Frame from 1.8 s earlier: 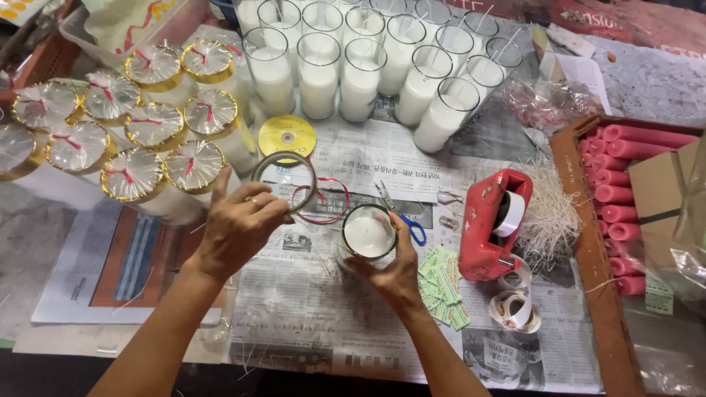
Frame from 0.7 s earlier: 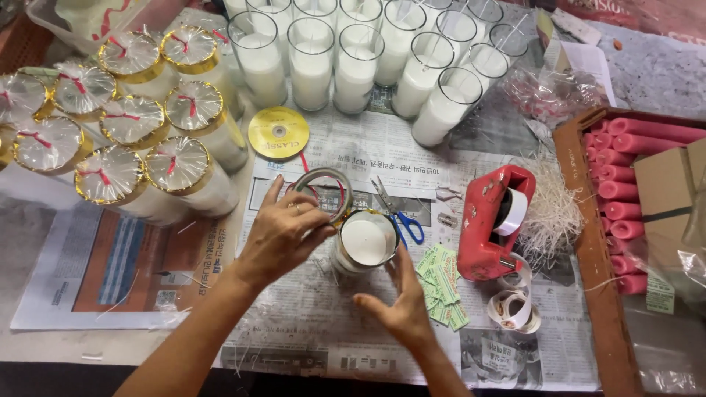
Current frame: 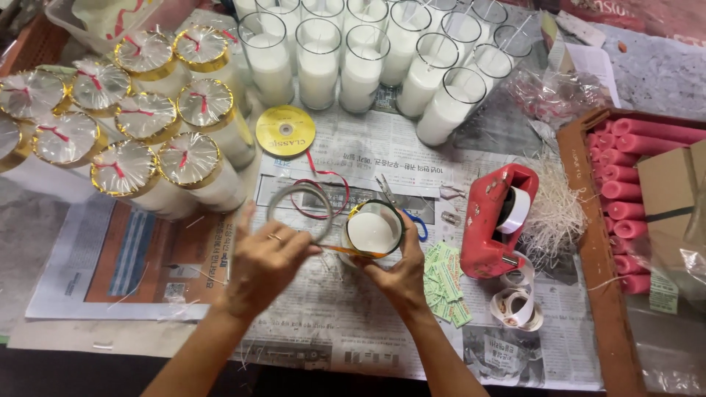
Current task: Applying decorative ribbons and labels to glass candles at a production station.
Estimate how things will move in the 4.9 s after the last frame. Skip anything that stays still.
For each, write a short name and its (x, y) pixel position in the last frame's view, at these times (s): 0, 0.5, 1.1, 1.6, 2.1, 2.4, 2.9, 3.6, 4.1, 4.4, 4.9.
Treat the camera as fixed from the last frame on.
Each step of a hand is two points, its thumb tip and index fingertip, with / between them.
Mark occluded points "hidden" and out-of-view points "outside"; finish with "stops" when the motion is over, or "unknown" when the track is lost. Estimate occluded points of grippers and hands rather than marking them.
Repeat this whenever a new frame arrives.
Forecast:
gold tape roll: (300, 213) (318, 191) (315, 206) (316, 197) (313, 196) (313, 197) (310, 193) (261, 232) stops
white candle in glass: (371, 235) (372, 234) (364, 243) (364, 243) (364, 243) (364, 243) (364, 243) (364, 243) (370, 232) (373, 215) (372, 216)
blue-handled scissors: (399, 208) (399, 208) (398, 207) (417, 215) (339, 222) (341, 220) (340, 215) (399, 195) (404, 193) stops
left hand: (321, 244)/(308, 244) (339, 216)/(327, 212) (342, 225)/(329, 228) (324, 225)/(324, 225) (326, 223)/(325, 229) (326, 225)/(325, 231) (326, 223)/(326, 225) (370, 285)/(343, 224) (388, 260)/(351, 200) (395, 235)/(342, 189) (363, 277)/(304, 226)
right hand: (351, 261)/(395, 210) (353, 261)/(393, 210) (410, 229)/(410, 214) (446, 246)/(433, 200) (357, 230)/(363, 213) (366, 214)/(364, 208) (368, 216)/(361, 204) (403, 214)/(407, 215) (500, 263)/(499, 253) (523, 247)/(520, 246) (535, 260)/(531, 266)

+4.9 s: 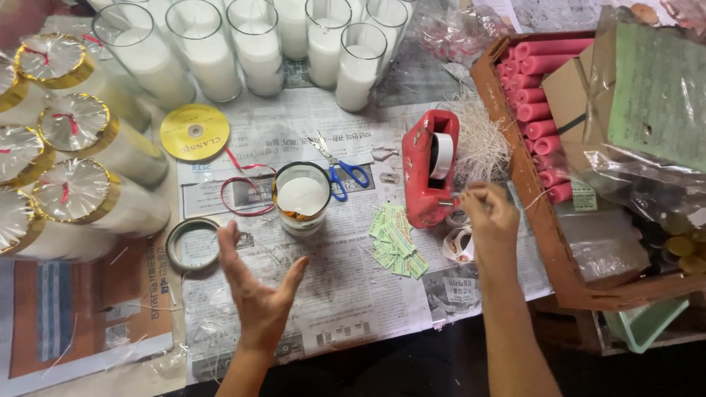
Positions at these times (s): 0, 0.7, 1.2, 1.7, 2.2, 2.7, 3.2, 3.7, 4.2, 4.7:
strip of clear tape: (458, 200) (413, 237) (345, 250) (305, 259) (306, 237) (301, 220) (302, 211) (297, 216) hidden hidden
left hand: (304, 261)/(225, 227) (293, 276)/(268, 250) (337, 261)/(334, 265) (291, 259)/(291, 261) (280, 241)/(275, 239) (276, 218)/(271, 216) (273, 206)/(267, 203) (279, 218)/(279, 212) (298, 216)/(292, 215) (310, 220)/(307, 197)
right hand: (465, 198)/(462, 204) (419, 236)/(414, 236) (362, 246)/(355, 247) (363, 232)/(315, 252) (333, 234)/(334, 233) (328, 217)/(330, 217) (330, 207)/(334, 204) (317, 225)/(313, 219) (306, 216)/(307, 217) (352, 208)/(345, 194)

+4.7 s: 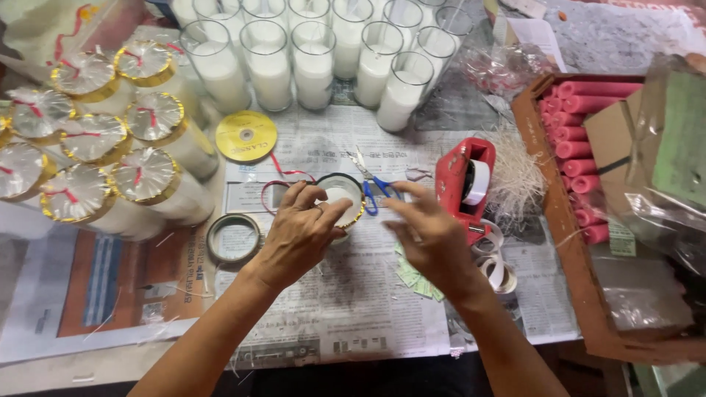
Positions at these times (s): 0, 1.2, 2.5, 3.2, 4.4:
strip of clear tape: hidden (449, 251) (360, 259) (328, 244) (338, 216)
left hand: (345, 228)/(345, 206) (319, 242)/(301, 216) (347, 258)/(349, 257) (316, 241)/(316, 240) (312, 206)/(308, 203)
right hand: (388, 221)/(382, 206) (453, 249)/(456, 247) (373, 269)/(372, 275) (352, 250)/(346, 250) (364, 215)/(373, 208)

